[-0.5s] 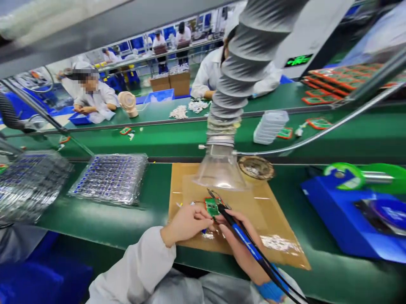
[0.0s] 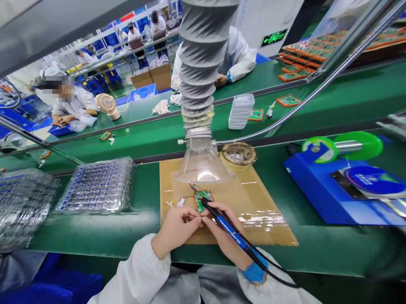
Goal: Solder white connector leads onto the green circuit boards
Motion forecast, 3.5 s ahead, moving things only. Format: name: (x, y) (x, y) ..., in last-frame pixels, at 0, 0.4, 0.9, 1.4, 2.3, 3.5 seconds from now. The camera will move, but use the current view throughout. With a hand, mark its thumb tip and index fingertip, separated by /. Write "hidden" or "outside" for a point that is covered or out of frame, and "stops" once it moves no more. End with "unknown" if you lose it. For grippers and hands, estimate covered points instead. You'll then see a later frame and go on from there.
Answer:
blue and black soldering iron: (224, 223) (223, 222) (222, 219) (223, 216) (230, 221) (236, 228)
left hand: (202, 219)/(204, 224) (201, 215)/(200, 220) (200, 214)/(200, 221) (200, 212)/(200, 218) (191, 203)/(193, 208) (189, 200)/(191, 205)
right hand: (205, 215)/(208, 206) (203, 214)/(207, 207) (204, 212)/(208, 203) (202, 211)/(208, 201) (209, 209)/(212, 202) (219, 217)/(219, 215)

